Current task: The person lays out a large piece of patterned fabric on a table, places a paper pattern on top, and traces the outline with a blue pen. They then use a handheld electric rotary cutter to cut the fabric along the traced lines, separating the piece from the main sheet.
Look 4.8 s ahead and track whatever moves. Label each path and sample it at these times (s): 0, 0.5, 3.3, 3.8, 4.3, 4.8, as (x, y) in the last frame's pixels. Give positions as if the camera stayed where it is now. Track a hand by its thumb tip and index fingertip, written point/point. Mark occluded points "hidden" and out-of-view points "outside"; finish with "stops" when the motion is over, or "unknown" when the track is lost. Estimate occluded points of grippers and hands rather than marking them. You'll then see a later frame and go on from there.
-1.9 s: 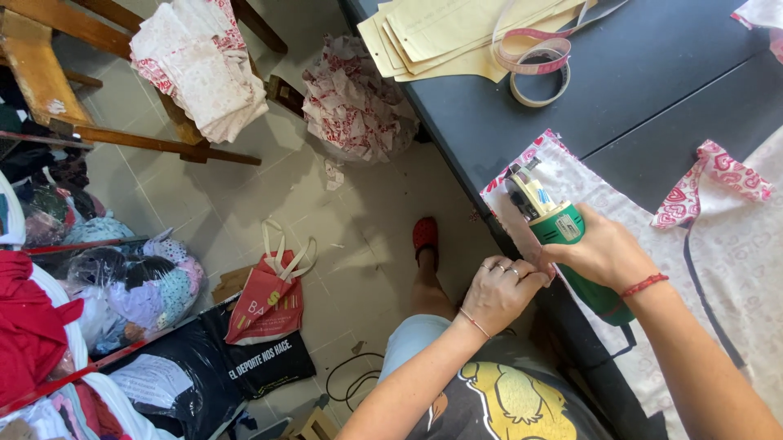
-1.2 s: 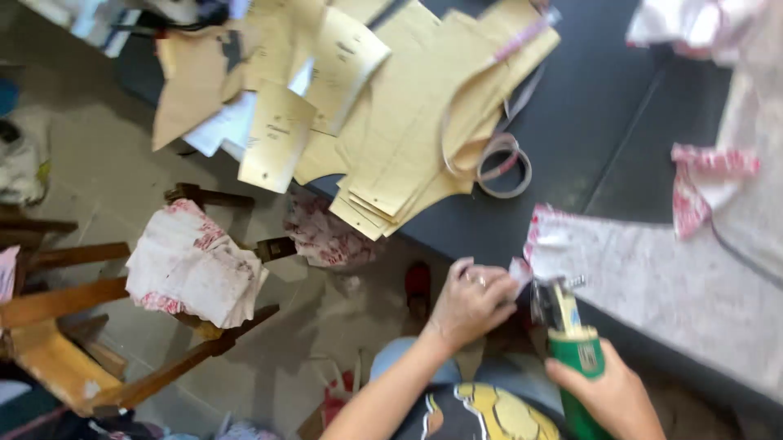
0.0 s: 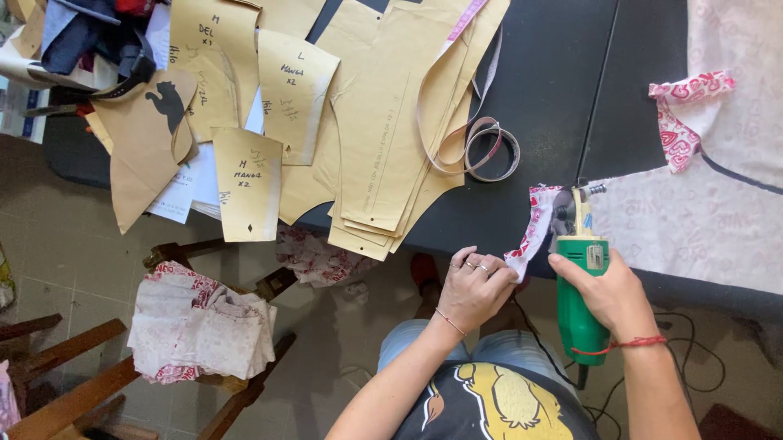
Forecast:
narrow fabric scrap strip: (536, 230) (454, 274) hidden hidden hidden hidden
masking tape roll: (492, 154) (492, 154) (484, 134) (527, 103) outside outside
left hand: (514, 272)/(509, 279) (404, 293)/(401, 290) (530, 115)/(498, 135) (573, 105)/(569, 125) outside outside
right hand: (555, 258)/(574, 261) (554, 248)/(573, 249) outside outside outside outside

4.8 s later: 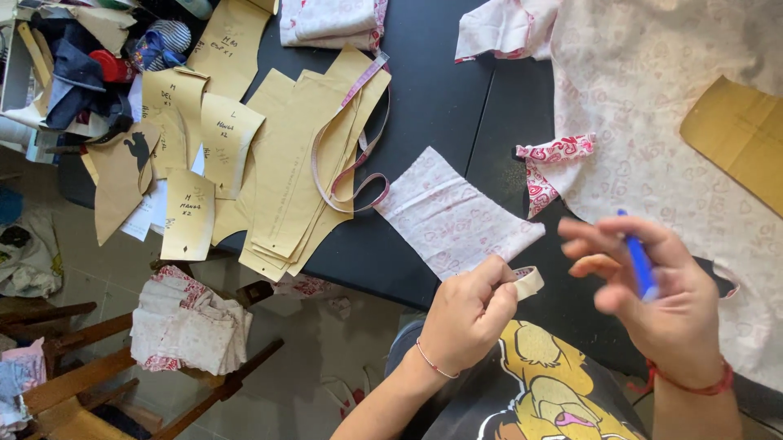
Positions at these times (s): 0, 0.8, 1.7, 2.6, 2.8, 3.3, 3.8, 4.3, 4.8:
cut patterned fabric piece: (453, 218) (453, 218) (453, 218) (453, 218) (453, 218) (469, 242) (486, 234) (494, 250) (477, 228)
masking tape roll: (522, 284) (537, 291) (513, 262) (336, 215) (335, 218) stops
blue pen: (637, 259) (654, 278) (587, 320) (459, 223) (448, 219) (458, 220) (649, 282) (639, 276) (651, 288)
left hand: (508, 287)/(508, 297) (530, 295)/(524, 307) (515, 281)/(514, 286) (351, 222)/(349, 200) (362, 216)/(360, 198) (422, 198)/(411, 192) (448, 195)/(439, 183) (494, 251)/(473, 234) (457, 181)/(442, 171)
right hand: (629, 303)/(611, 226) (569, 263)/(573, 285) (544, 266)/(533, 256) (445, 217)/(452, 209) (448, 209)/(454, 206) (463, 208)/(464, 208) (629, 249)/(609, 260) (614, 251)/(591, 266) (628, 263)/(604, 273)

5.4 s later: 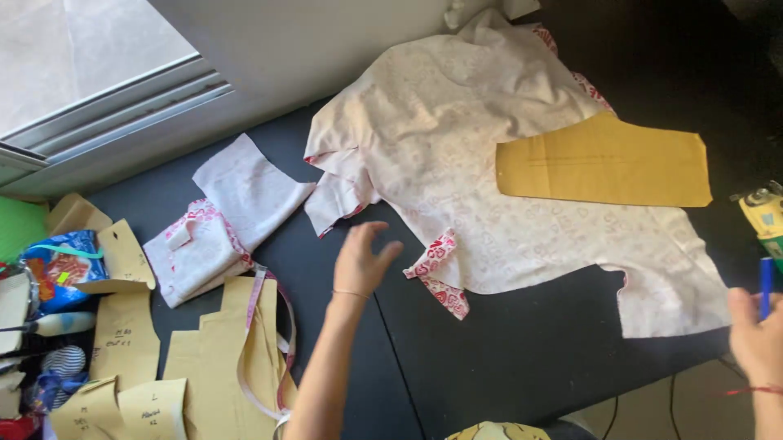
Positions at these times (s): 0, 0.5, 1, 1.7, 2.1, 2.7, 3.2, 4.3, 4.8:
large patterned fabric sheet: (483, 171) (479, 183) (486, 184) (481, 182) (485, 156) (485, 156) (485, 156) (486, 214) (479, 204)
brown paper pattern: (604, 164) (604, 164) (604, 164) (647, 174) outside outside hidden hidden hidden
left hand: (394, 244)/(379, 226) (437, 294)/(430, 298) (437, 312)/(425, 310) (450, 318)/(446, 314) (538, 342)/(549, 332) (721, 396)/(693, 344) (699, 377)/(692, 341) (458, 392)/(446, 400) (558, 284)/(536, 255)

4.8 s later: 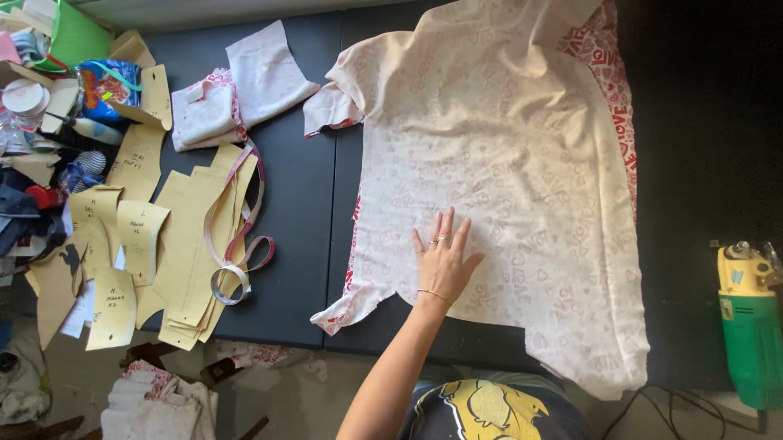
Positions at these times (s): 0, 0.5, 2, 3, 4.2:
large patterned fabric sheet: (489, 183) (269, 222) stops
blue pen: hidden hidden (326, 255) (215, 233) (225, 238)
stack of tan paper patterns: (196, 244) (196, 244) (196, 244) (180, 229) (174, 227)
pink measuring tape: (237, 214) (237, 214) (235, 198) (227, 183) (227, 183)
left hand: (479, 259)/(468, 223) (405, 244)/(379, 223) (212, 243)/(213, 228) (214, 271)/(177, 245) (153, 279)/(154, 261)

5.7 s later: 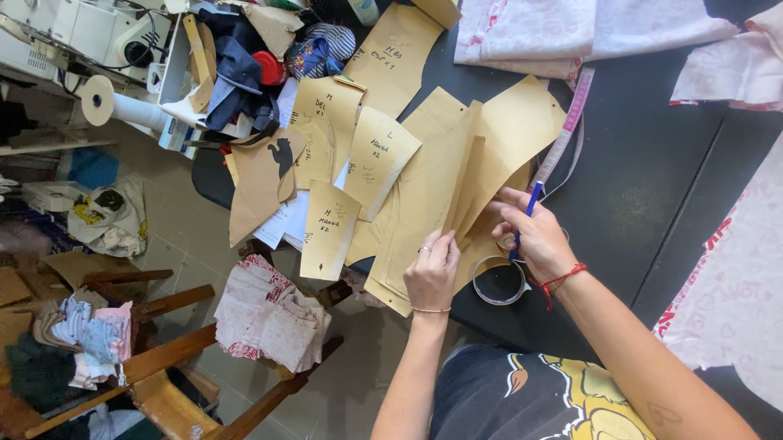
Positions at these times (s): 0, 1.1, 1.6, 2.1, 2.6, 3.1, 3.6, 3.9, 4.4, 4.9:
blue pen: (526, 220) (531, 257) (536, 255) (536, 256) (564, 266) (593, 270) (593, 270) (595, 267) stops
tan paper trouser pattern: (520, 128) (513, 187) (519, 202) (519, 206) (539, 218) (562, 227) stops
stack of tan paper patterns: (453, 183) (381, 164) (396, 158) (400, 160) (414, 158) (416, 161) (395, 156) (396, 154) (408, 170) (397, 174)
left hand: (449, 240)/(453, 234) (379, 224)/(375, 222) (395, 225)/(391, 222) (402, 226)/(399, 221) (416, 228)/(413, 223) (417, 227)/(415, 223) (398, 223)/(398, 223) (399, 224)/(399, 223) (393, 222)/(394, 223) (381, 221)/(388, 216)
right hand: (502, 210)/(501, 190) (551, 224)/(528, 231) (550, 232)/(532, 238) (551, 238)/(530, 241) (576, 253)/(555, 249) (601, 259)/(580, 255) (601, 258)/(586, 255) (601, 258)/(586, 255) (610, 257)/(590, 255) (610, 256)/(590, 255)

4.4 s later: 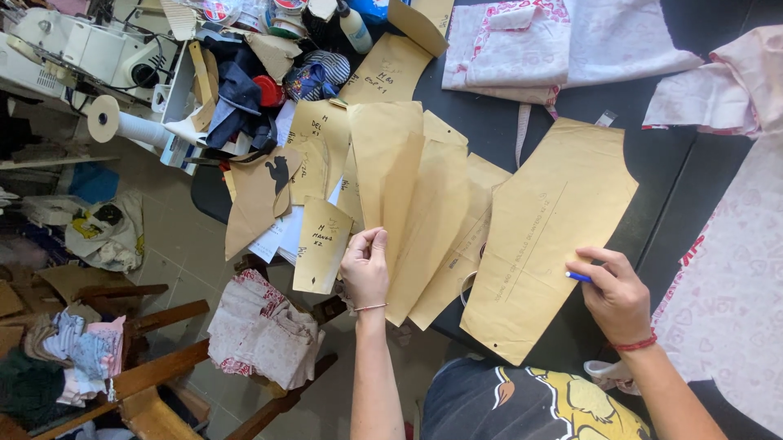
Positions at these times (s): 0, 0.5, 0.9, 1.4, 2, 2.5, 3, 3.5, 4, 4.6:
blue pen: (580, 277) (579, 275) (595, 273) (628, 274) (672, 265) (678, 265) (669, 265) (681, 268) (680, 284) (591, 309)
tan paper trouser pattern: (551, 238) (550, 236) (563, 241) (580, 255) (573, 244) stops
stack of tan paper patterns: (398, 183) (387, 187) (417, 190) (453, 221) stops
folded patterned fabric pieces: (507, 49) (507, 49) (507, 49) (513, 34) (534, 31) (529, 10) (529, 30) outside (521, 42) (432, 177)
left hand: (381, 233)/(382, 234) (370, 231)/(377, 227) (412, 238)/(414, 255) (522, 82)/(527, 61) (520, 59)/(530, 41) outside (512, 81)/(525, 63) outside (513, 107)/(515, 92) (400, 420)/(405, 412)
right hand: (588, 267)/(569, 266) (588, 267)/(569, 265) (604, 266)/(586, 263) (632, 274)/(620, 266) (675, 256)/(650, 250) (674, 256)/(651, 250) (663, 254)/(644, 248) (674, 256)/(652, 252) (670, 272)/(653, 265) (580, 305)/(570, 313)

